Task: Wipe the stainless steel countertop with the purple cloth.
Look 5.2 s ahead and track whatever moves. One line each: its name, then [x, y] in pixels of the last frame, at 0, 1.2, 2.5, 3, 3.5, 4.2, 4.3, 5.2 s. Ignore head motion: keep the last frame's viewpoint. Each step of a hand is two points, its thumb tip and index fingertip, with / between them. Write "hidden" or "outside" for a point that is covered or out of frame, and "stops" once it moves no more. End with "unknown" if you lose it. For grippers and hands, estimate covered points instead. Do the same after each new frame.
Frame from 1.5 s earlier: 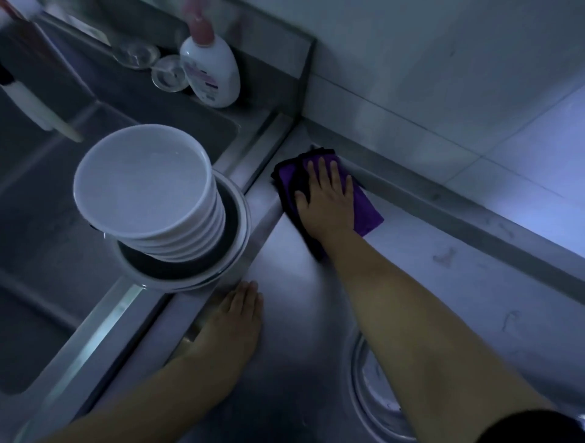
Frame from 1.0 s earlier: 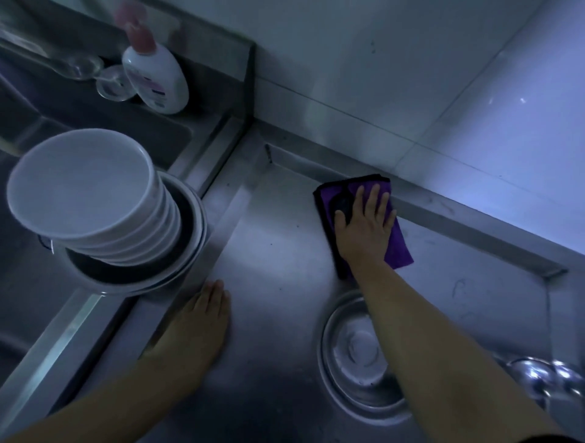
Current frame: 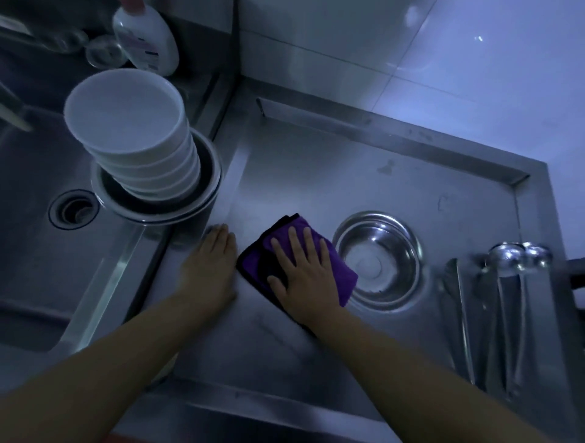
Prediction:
purple cloth with black trim: [297, 267] [225, 363] [302, 334] [329, 195] [421, 175] [406, 173] [383, 160] [369, 159]
left hand: [235, 281]/[234, 227] [132, 390]/[143, 348] [222, 377]/[225, 323] [268, 316]/[268, 269] [350, 231]/[350, 196] [288, 274]/[285, 233] [284, 273]/[282, 233] [301, 253]/[302, 216]
right hand: [271, 277]/[277, 240] [187, 382]/[185, 336] [266, 342]/[275, 298] [301, 197]/[311, 166] [392, 172]/[413, 152] [385, 161]/[417, 157] [357, 152]/[389, 143] [345, 168]/[355, 142]

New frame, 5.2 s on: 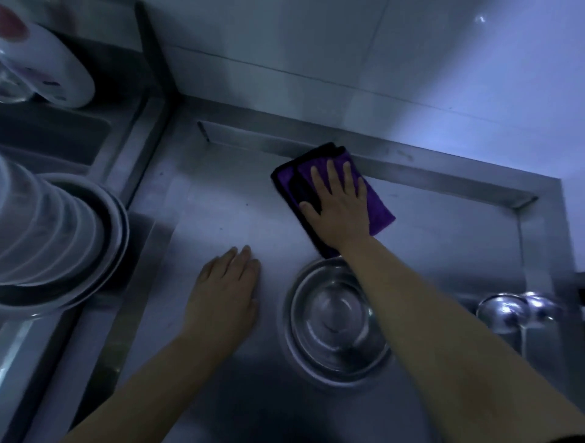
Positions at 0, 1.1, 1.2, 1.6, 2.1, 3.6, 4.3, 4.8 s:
purple cloth with black trim: [329, 194] [398, 216] [398, 216] [398, 216] [398, 216] [398, 216] [383, 211] [337, 217]
stack of white bowls in steel basins: [41, 237] [41, 237] [29, 225] [36, 223] [86, 210] [229, 149] stops
left hand: [241, 321]/[244, 272] outside outside outside [27, 265]/[13, 248] [185, 168]/[183, 169] [187, 243]/[188, 220] [258, 259]/[260, 237]
right hand: [303, 203]/[315, 169] [90, 230]/[112, 217] [84, 232]/[91, 234] [90, 243]/[101, 243] [140, 238]/[143, 233] [259, 174]/[264, 181] [356, 223]/[373, 200] [303, 217]/[315, 189]

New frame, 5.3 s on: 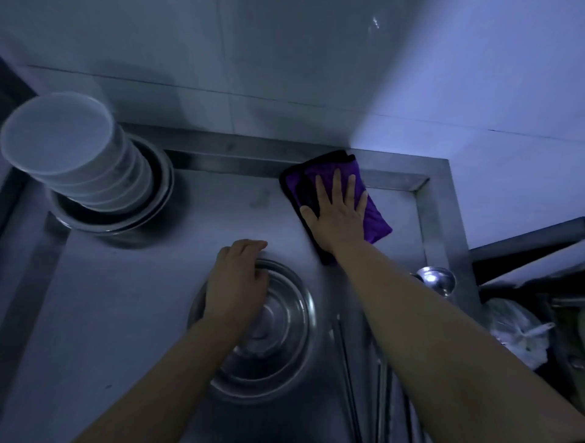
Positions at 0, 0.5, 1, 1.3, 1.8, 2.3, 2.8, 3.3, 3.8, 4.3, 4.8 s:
purple cloth with black trim: [334, 201] [393, 211] [398, 223] [398, 223] [398, 223] [398, 223] [398, 223] [398, 223] [398, 223] [398, 223] [381, 225]
steel tongs: [358, 379] [358, 379] [358, 379] [377, 383] [371, 376] [313, 362] [77, 407] outside [15, 384] [14, 393] [14, 393]
pair of steel ladles: [431, 285] [431, 285] [431, 285] [401, 327] [401, 331] [366, 325] [160, 360] [70, 373] [78, 367] [75, 377] [75, 377]
left hand: [257, 269]/[261, 240] [316, 319]/[320, 298] [404, 421]/[355, 366] [393, 403]/[353, 358] [385, 400]/[346, 348] [322, 406]/[290, 358] outside/[62, 411] outside [13, 439]/outside [175, 390]/[168, 338] [275, 364]/[270, 321]
right hand: [304, 206]/[320, 177] [370, 218]/[384, 190] [447, 337]/[454, 339] [396, 365]/[442, 331] [424, 368]/[422, 356] [375, 365]/[367, 364] [150, 415]/[143, 400] [33, 428]/[43, 387] [46, 413]/[64, 375] [269, 323]/[255, 305] [350, 227]/[358, 197]

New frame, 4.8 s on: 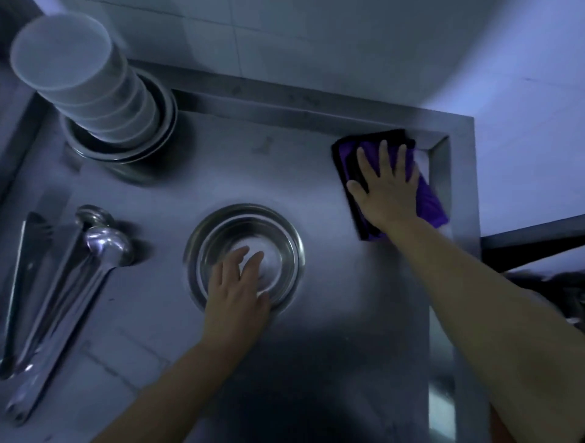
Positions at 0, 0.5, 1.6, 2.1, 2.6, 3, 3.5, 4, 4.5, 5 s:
purple cloth with black trim: [386, 183] [355, 328] [402, 315] [365, 379] [190, 365] [133, 401] [284, 367] [273, 290] [292, 267] [272, 272]
left hand: [258, 300]/[257, 260] [284, 306]/[271, 262] [302, 317]/[304, 279] [179, 390]/[184, 344] [28, 407]/[29, 368] [17, 417]/[18, 376] [156, 369]/[167, 325] [209, 324]/[211, 307] [208, 321]/[208, 313] [208, 325]/[203, 312]
right hand: [350, 180]/[363, 150] [321, 353]/[312, 310] [370, 325]/[378, 283] [318, 371]/[350, 336] [136, 366]/[165, 320] [91, 436]/[63, 406] [266, 379]/[253, 343] [228, 288]/[225, 281] [254, 263]/[258, 252] [231, 267]/[219, 259]

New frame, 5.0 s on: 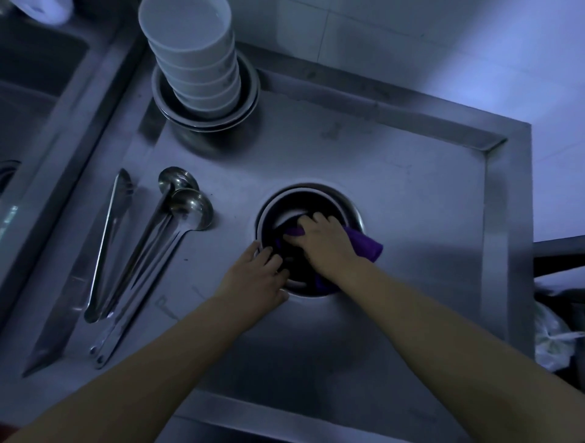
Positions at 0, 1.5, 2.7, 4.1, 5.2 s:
purple cloth with black trim: [331, 251] [335, 280] [409, 213] [100, 416] outside
left hand: [282, 291]/[273, 280] [270, 297]/[270, 273] [318, 312]/[318, 283] outside outside/[270, 415]
right hand: [298, 242]/[283, 234] [306, 265]/[291, 262] [381, 209]/[384, 181] outside/[52, 416] outside

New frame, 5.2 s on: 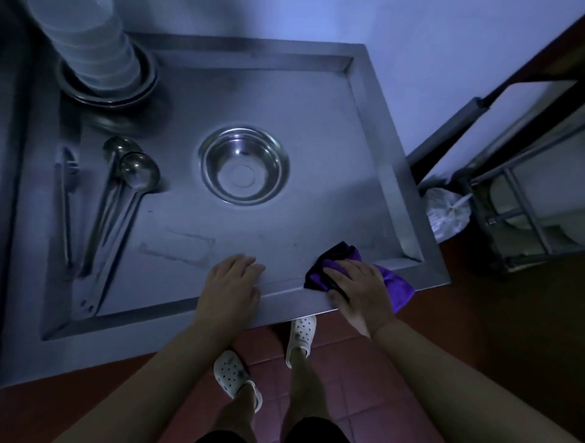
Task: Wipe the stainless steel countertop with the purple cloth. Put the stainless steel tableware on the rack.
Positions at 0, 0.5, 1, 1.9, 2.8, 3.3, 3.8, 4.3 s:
purple cloth with black trim: [358, 279] [408, 240] [364, 149] [347, 218] [417, 192] [406, 258] [417, 269] [395, 278]
left hand: [250, 290]/[258, 267] [306, 258]/[311, 238] [306, 207]/[301, 200] [296, 223]/[290, 204] [374, 213]/[374, 203] [367, 306]/[376, 291] [350, 306]/[367, 293] [196, 255]/[188, 237]
right hand: [331, 289]/[329, 273] [380, 249]/[374, 226] [335, 158]/[332, 137] [338, 243]/[321, 224] [428, 216]/[431, 203] [437, 280]/[420, 270] [415, 248]/[406, 240] [294, 216]/[288, 219]

